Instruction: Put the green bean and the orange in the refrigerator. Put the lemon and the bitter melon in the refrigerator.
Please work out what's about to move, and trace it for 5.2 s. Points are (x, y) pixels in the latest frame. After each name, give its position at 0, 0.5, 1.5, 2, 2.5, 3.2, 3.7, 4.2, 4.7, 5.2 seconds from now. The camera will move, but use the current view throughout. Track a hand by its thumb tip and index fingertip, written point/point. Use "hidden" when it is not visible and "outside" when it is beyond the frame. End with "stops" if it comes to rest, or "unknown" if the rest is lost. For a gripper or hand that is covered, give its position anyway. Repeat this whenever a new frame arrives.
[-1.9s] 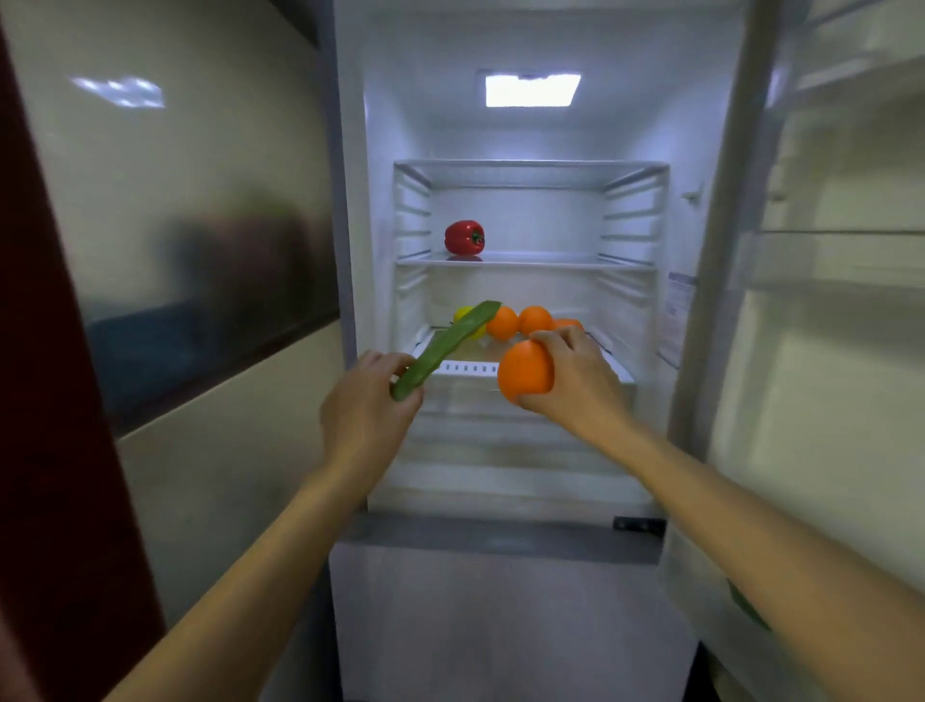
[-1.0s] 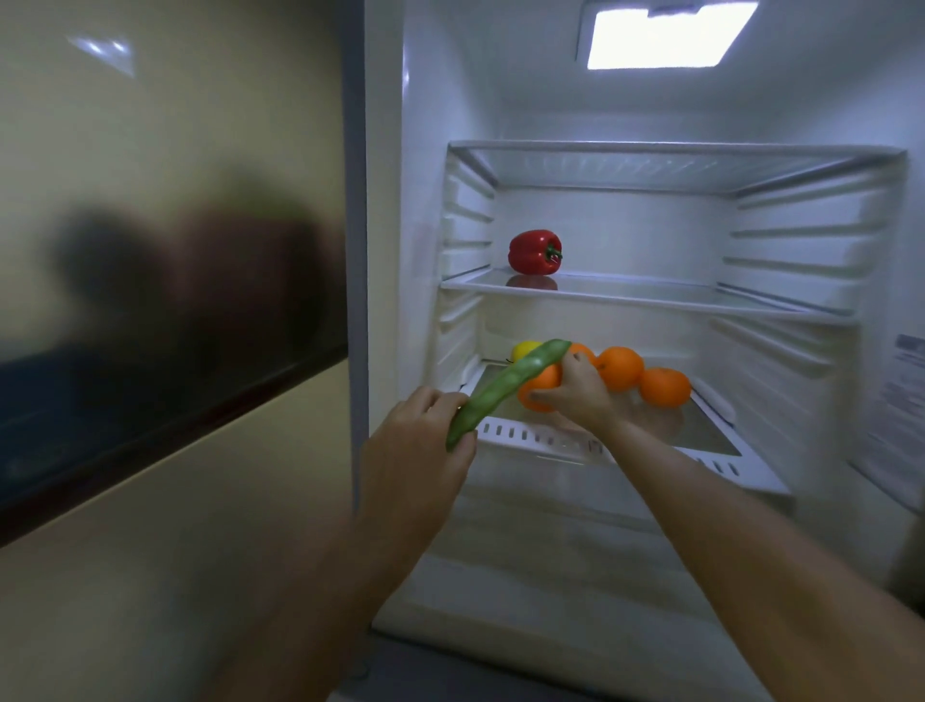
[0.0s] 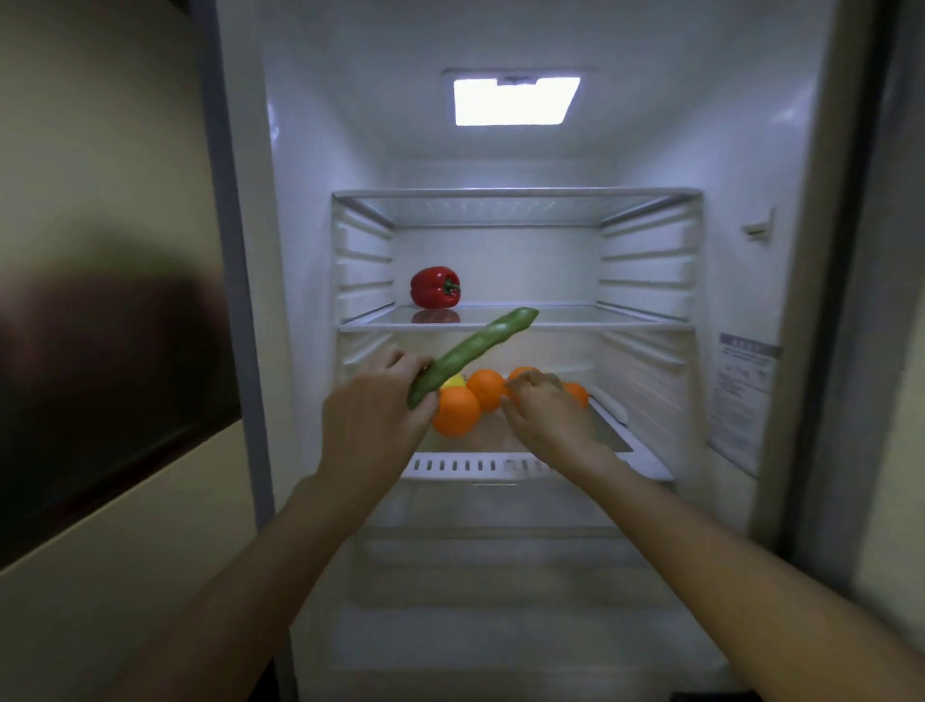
green bean pod: (471, 349) (512, 283) (456, 315) (456, 315) (456, 315) hidden hidden hidden hidden hidden
left hand: (435, 390)/(434, 361) (488, 294)/(489, 278) (462, 301)/(452, 288) (524, 480)/(517, 436) outside unknown
right hand: (506, 395)/(509, 385) (595, 352)/(591, 337) (588, 380)/(588, 356) (664, 513)/(669, 467) unknown

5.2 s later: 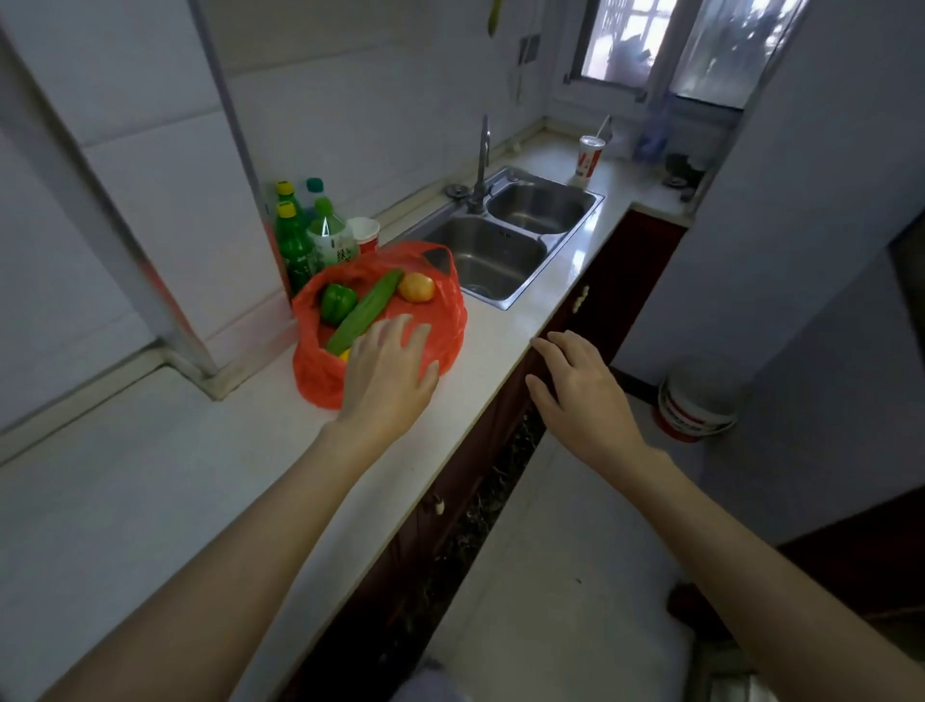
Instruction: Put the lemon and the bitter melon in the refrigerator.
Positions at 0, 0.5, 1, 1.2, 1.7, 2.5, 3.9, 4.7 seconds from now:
yellow lemon: (345, 356) (345, 356) (345, 356) (345, 356) (357, 355) (389, 319) (387, 321) outside
long green bitter melon: (364, 311) (364, 311) (364, 311) (364, 311) (364, 311) (368, 305) (389, 248) (187, 661)
left hand: (432, 361)/(422, 325) (428, 328)/(411, 307) (418, 342)/(397, 332) (393, 342)/(373, 331) (364, 369)/(351, 350) (403, 332)/(378, 307) (401, 324)/(369, 306) outside
right hand: (534, 376)/(543, 342) (505, 314)/(502, 289) (477, 313)/(468, 297) (459, 306)/(449, 292) (435, 300)/(423, 289) (396, 298)/(372, 288) (416, 251)/(390, 230) (278, 564)/(194, 578)

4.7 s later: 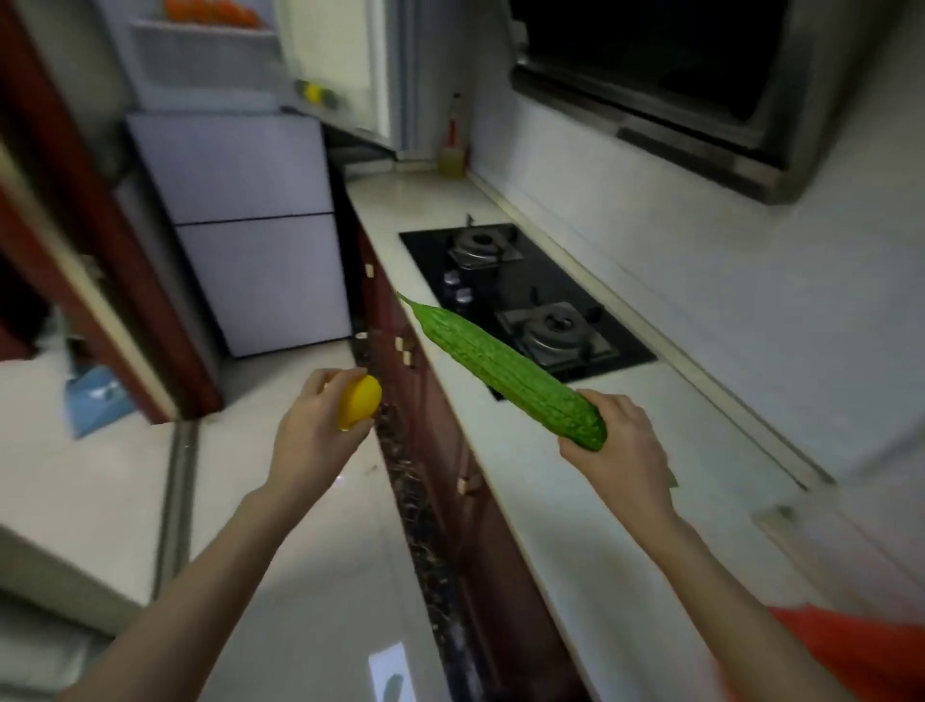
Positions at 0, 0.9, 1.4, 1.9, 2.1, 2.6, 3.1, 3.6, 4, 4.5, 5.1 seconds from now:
yellow lemon: (358, 401) (178, 165) (133, 88) (142, 17) outside outside outside outside outside outside (242, 24)
long green bitter melon: (535, 392) (287, 162) (220, 68) outside outside outside outside stops
left hand: (370, 424)/(363, 374) (193, 181)/(179, 145) (146, 100)/(131, 69) (150, 27)/outside (162, 3)/outside outside outside outside outside outside (245, 33)/(245, 11)
right hand: (564, 441)/(574, 393) (309, 182)/(311, 152) (239, 87)/(239, 60) (215, 3)/outside outside outside outside outside outside outside (256, 9)/(267, 8)

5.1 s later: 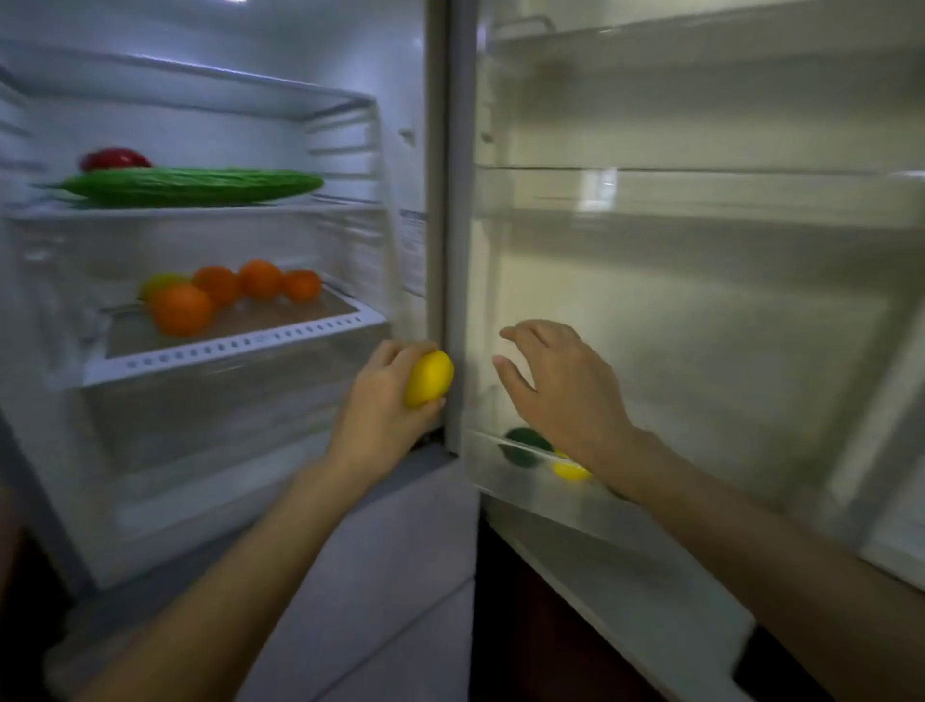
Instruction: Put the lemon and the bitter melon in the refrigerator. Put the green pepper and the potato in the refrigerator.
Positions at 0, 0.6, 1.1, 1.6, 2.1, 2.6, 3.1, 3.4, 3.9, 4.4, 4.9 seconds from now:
yellow lemon: (428, 379) (723, 465) (720, 498) stops
left hand: (440, 400)/(435, 347) (730, 500)/(743, 445) (712, 525)/(736, 502) (729, 500)/(744, 470) outside unknown
right hand: (503, 356)/(507, 339) outside/(911, 501) outside outside outside unknown

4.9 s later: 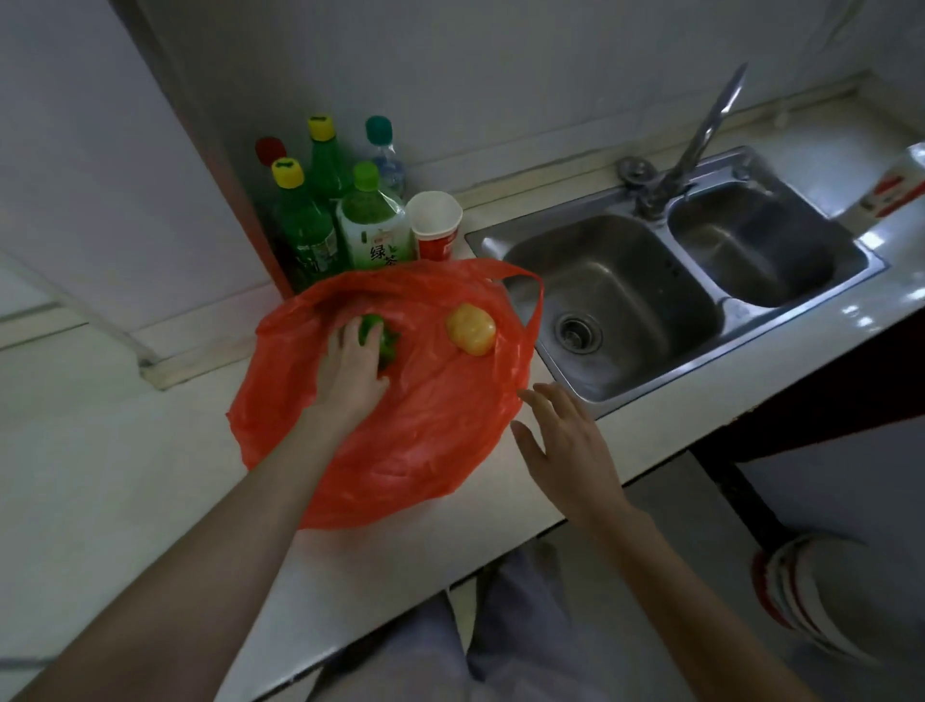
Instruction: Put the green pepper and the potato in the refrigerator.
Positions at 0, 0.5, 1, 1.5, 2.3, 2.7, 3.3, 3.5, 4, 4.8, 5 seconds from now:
green bell pepper: (376, 339) (378, 340) (405, 319) (381, 346) outside hidden hidden hidden hidden hidden hidden
yellow-brown potato: (471, 329) (471, 329) (471, 329) (460, 331) (168, 360) hidden hidden hidden hidden hidden hidden
left hand: (385, 380)/(375, 321) (383, 370)/(384, 314) (429, 345)/(392, 290) (417, 362)/(353, 318) (21, 510)/outside unknown
right hand: (515, 425)/(523, 392) (528, 385)/(527, 360) (484, 333)/(471, 307) (463, 349)/(445, 312) (219, 397)/(116, 340) unknown

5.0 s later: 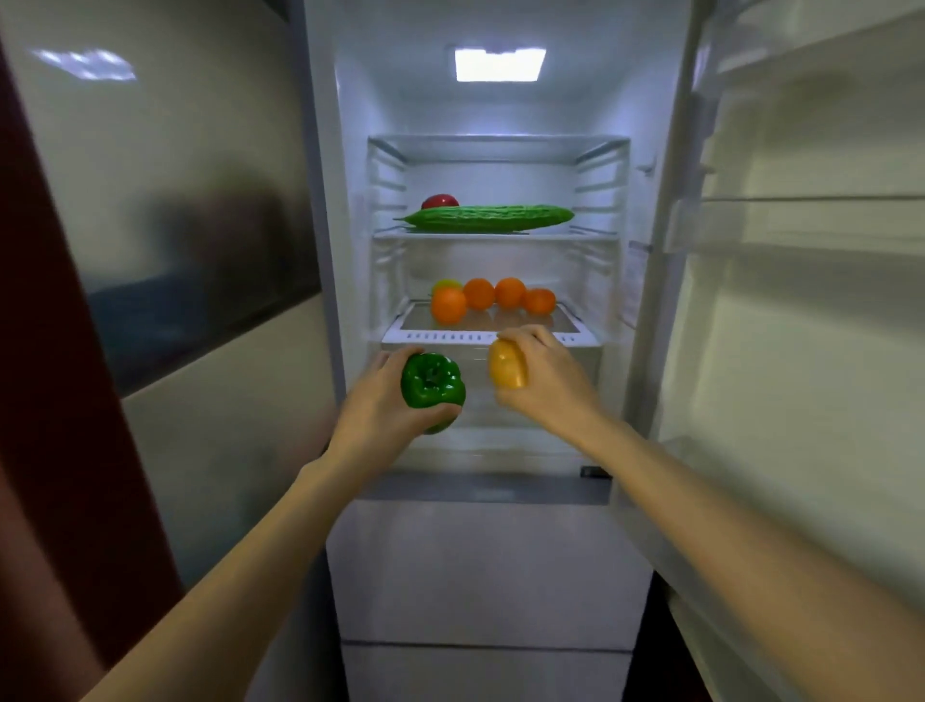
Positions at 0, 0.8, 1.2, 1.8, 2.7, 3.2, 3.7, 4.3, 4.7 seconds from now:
green bell pepper: (432, 385) (456, 208) stops
yellow-brown potato: (507, 365) (500, 265) (528, 254) (527, 249) (532, 239) (537, 193) (546, 209) (547, 211) (519, 209)
left hand: (459, 406)/(429, 348) (476, 231)/(452, 185) (481, 209)/(458, 172) (482, 193)/(460, 171) (478, 202)/(454, 172) (471, 222)/(455, 190) (481, 220)/(467, 188) (477, 226)/(463, 194) (460, 245)/(445, 214)
right hand: (494, 390)/(499, 333) (492, 284)/(494, 242) (518, 272)/(520, 228) (516, 267)/(519, 221) (520, 258)/(524, 209) (528, 216)/(541, 171) (536, 224)/(547, 191) (535, 209)/(551, 184) (522, 217)/(532, 195)

